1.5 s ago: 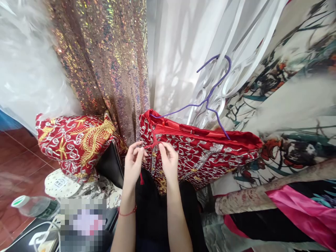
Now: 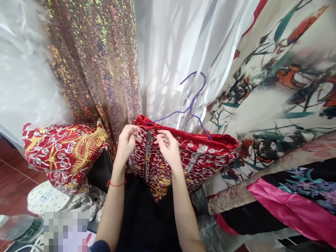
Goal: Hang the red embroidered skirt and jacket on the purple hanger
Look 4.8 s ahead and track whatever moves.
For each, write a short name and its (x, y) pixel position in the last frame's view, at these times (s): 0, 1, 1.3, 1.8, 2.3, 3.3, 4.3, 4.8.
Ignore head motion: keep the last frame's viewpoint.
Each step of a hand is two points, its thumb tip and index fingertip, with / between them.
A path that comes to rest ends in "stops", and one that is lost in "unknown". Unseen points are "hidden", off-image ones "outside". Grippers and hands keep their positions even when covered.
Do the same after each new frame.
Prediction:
red embroidered skirt: (183, 153) (177, 158) (177, 159) (182, 156) (171, 158) (177, 155) (177, 154) (181, 160)
left hand: (135, 131)/(140, 131) (148, 137)/(148, 138) (153, 148)/(154, 147) (150, 139)/(149, 142) (134, 125)/(134, 125) (141, 120)/(142, 119) (149, 119)/(147, 122) (146, 124)/(147, 127)
right hand: (157, 135)/(156, 133) (158, 142)/(153, 142) (153, 142)/(146, 141) (154, 137)/(151, 136) (171, 130)/(168, 129) (221, 144)/(224, 144) (229, 137)/(225, 148) (230, 146)/(226, 157)

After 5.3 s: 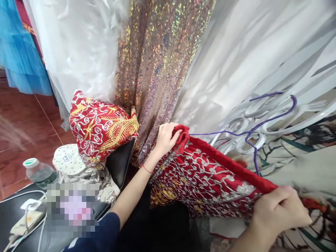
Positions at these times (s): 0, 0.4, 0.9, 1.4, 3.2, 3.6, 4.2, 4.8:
red embroidered skirt: (210, 176) (208, 184) stops
red and gold embroidered jacket: (102, 128) (102, 128) (74, 135) (91, 123) (157, 142) (155, 159) (164, 166) (170, 174)
left hand: (180, 130)/(179, 127) (146, 156)/(150, 156) (102, 145)/(105, 143) (104, 156)/(103, 158) (138, 124)/(140, 128) (152, 161)/(148, 162) unknown

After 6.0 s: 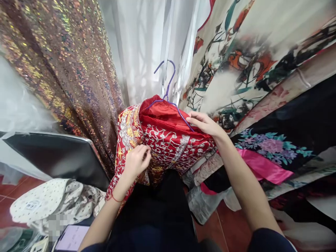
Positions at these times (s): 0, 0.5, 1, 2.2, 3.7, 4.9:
red embroidered skirt: (169, 146) (169, 146) (169, 146) (169, 146) (170, 165) (155, 143)
red and gold embroidered jacket: (129, 137) (127, 151) (122, 147) (124, 129) (140, 132) (140, 134)
left hand: (148, 152)/(152, 152) (137, 130)/(125, 136) (117, 120)/(116, 118) (113, 114)/(113, 107) (187, 145)/(183, 127) (148, 127)/(134, 121)
right hand: (185, 119)/(191, 124) (182, 122)/(182, 127) (180, 123)/(185, 128) (211, 125)/(211, 125) (228, 157)/(229, 166) (202, 149)/(211, 146)

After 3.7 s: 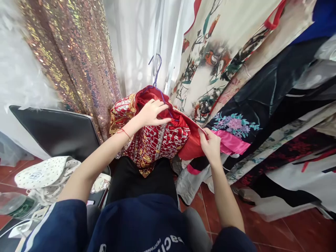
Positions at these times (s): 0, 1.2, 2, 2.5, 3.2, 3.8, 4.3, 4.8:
red embroidered skirt: (158, 140) (145, 120) stops
red and gold embroidered jacket: (134, 112) (134, 115) (151, 105) (162, 119) (152, 116) (149, 113) (150, 120) (150, 117)
left hand: (170, 123)/(168, 110) (141, 112)/(129, 106) (114, 103)/(113, 104) (121, 124)/(116, 122) (132, 129)/(126, 121) (144, 111)/(143, 117) (121, 100)/(121, 98) (120, 89)/(121, 95)
right hand: (200, 130)/(201, 138) (182, 126)/(190, 126) (190, 125)/(190, 125) (171, 132)/(171, 132) (151, 125)/(154, 124) (149, 115)/(150, 118) (180, 110)/(179, 109) (184, 105)/(184, 112)

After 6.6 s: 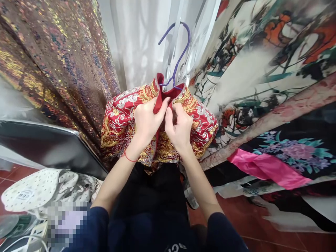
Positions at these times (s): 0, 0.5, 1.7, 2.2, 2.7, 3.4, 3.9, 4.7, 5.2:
left hand: (166, 100)/(159, 112) (157, 107)/(150, 113) (87, 105)/(95, 107) (124, 142)/(120, 138) (164, 162)/(158, 156) (148, 154)/(146, 154) (147, 157)/(144, 157) (147, 169)/(147, 162) (150, 172)/(150, 169)
right hand: (168, 110)/(165, 116) (172, 109)/(169, 110) (162, 167)/(159, 168) (160, 152)/(160, 155) (179, 128)/(170, 117) unknown

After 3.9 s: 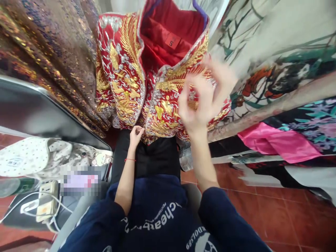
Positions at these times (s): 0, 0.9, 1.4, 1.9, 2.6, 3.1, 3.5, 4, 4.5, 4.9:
red and gold embroidered jacket: (155, 84) (159, 87) (159, 90) (159, 92) (161, 93) (161, 95) (161, 94) (161, 96) (161, 94) (161, 93)
left hand: (143, 128)/(140, 129) (144, 140)/(143, 133) (146, 143)/(147, 140) (147, 143)/(148, 140) (150, 141)/(148, 138) (150, 141)/(149, 139) (148, 137)/(149, 139) (150, 138)/(149, 138) stops
right hand: (180, 96)/(177, 86) (150, 138)/(151, 140) (148, 144)/(151, 145) (148, 143)/(148, 144) (151, 142)/(152, 142) (151, 142)/(152, 143) (150, 143)/(152, 143) (151, 143)/(153, 144) (152, 142)/(154, 143) (152, 143)/(150, 150)

